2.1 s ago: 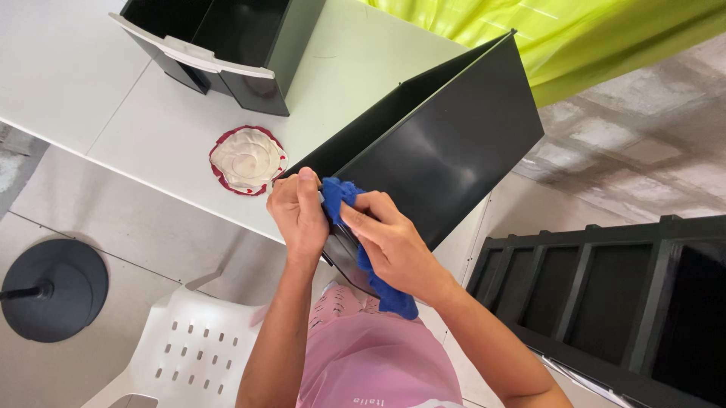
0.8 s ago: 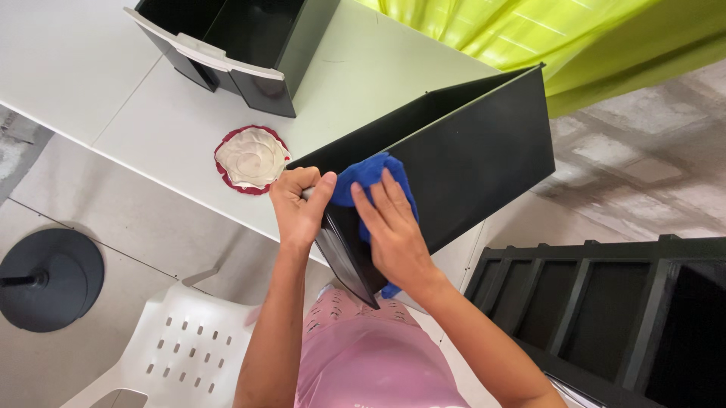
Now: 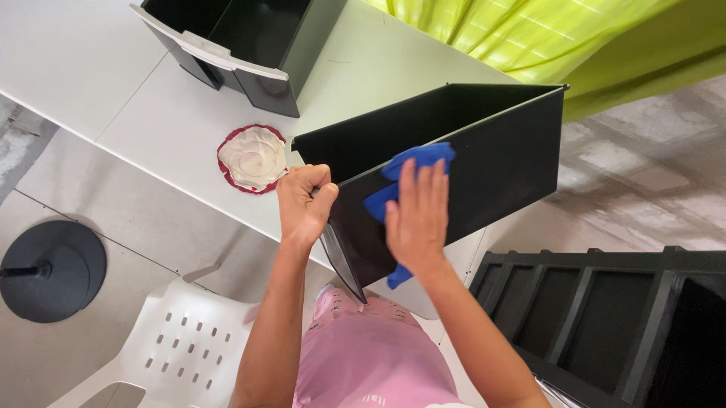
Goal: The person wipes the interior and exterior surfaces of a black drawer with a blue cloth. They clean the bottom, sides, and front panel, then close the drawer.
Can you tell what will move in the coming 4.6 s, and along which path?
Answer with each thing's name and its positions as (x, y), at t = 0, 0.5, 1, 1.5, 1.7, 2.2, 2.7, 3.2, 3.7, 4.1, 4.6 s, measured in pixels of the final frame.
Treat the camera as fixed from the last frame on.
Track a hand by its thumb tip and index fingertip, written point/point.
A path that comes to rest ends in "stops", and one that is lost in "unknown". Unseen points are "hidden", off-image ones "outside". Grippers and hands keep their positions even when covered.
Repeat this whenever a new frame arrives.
blue cloth: (408, 193) (398, 195) (400, 182) (399, 169) (406, 169) (433, 168) (420, 178) (413, 183) (457, 168) (450, 166) (461, 162)
left hand: (331, 188)/(314, 194) (322, 183)/(306, 192) (329, 168)/(301, 176) (355, 146)/(341, 155) (385, 147)/(371, 144) (386, 153)/(374, 137) (362, 157)/(374, 127) (363, 155)/(378, 124) (361, 158)/(378, 128) (415, 145)/(411, 110) (432, 148)/(431, 108)
right hand: (391, 203)/(412, 161) (370, 212)/(387, 169) (386, 180)/(392, 140) (382, 170)/(386, 129) (372, 177)/(383, 135) (405, 167)/(444, 123) (403, 179)/(410, 148) (399, 171)/(397, 141) (455, 151)/(455, 123) (419, 153)/(433, 125) (439, 154)/(451, 120)

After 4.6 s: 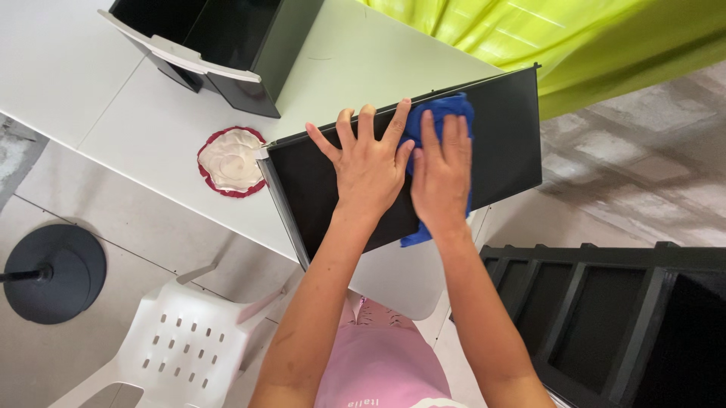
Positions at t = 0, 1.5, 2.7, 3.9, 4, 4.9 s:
black plastic drawer: (405, 162) (407, 155) (406, 153) (400, 146) stops
blue cloth: (439, 156) (496, 130) (499, 122) (451, 157) (451, 158) (501, 166)
left hand: (409, 144)/(406, 103) (424, 137)/(423, 96) (423, 137)/(420, 96) (416, 129)/(415, 90) (417, 131)/(415, 91) (417, 136)/(417, 94)
right hand: (418, 150)/(428, 115) (477, 119)/(495, 83) (486, 100)/(496, 70) (425, 180)/(438, 148) (427, 180)/(444, 146) (521, 141)/(534, 126)

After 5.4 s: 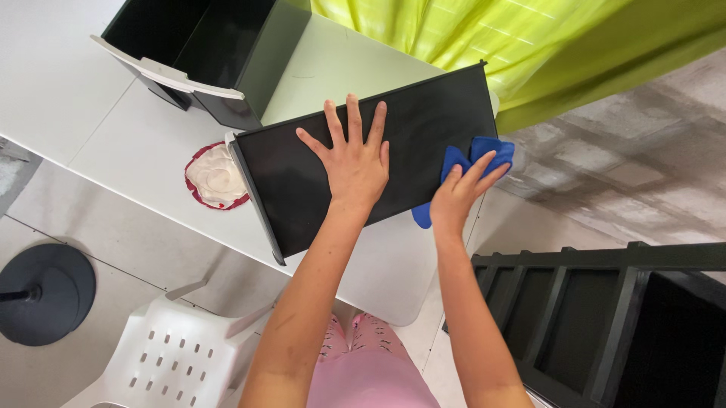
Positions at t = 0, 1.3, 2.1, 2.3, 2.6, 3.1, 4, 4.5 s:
black plastic drawer: (369, 159) (370, 146) (382, 146) (383, 147) (387, 145) (380, 145) stops
blue cloth: (466, 170) (445, 175) (450, 172) (450, 173) (422, 181) (423, 175) (400, 188) (364, 197)
left hand: (383, 144)/(381, 104) (350, 200)/(385, 157) (373, 210)/(391, 153) (393, 200)/(390, 158) (389, 182)/(395, 153) (387, 188)/(383, 158) (349, 217)/(345, 186) (341, 216)/(338, 187)
right hand: (457, 166)/(496, 150) (427, 171)/(469, 156) (432, 171)/(471, 151) (432, 174)/(468, 157) (391, 194)/(427, 175) (391, 191)/(428, 168) (362, 206)/(404, 181) (307, 241)/(334, 200)

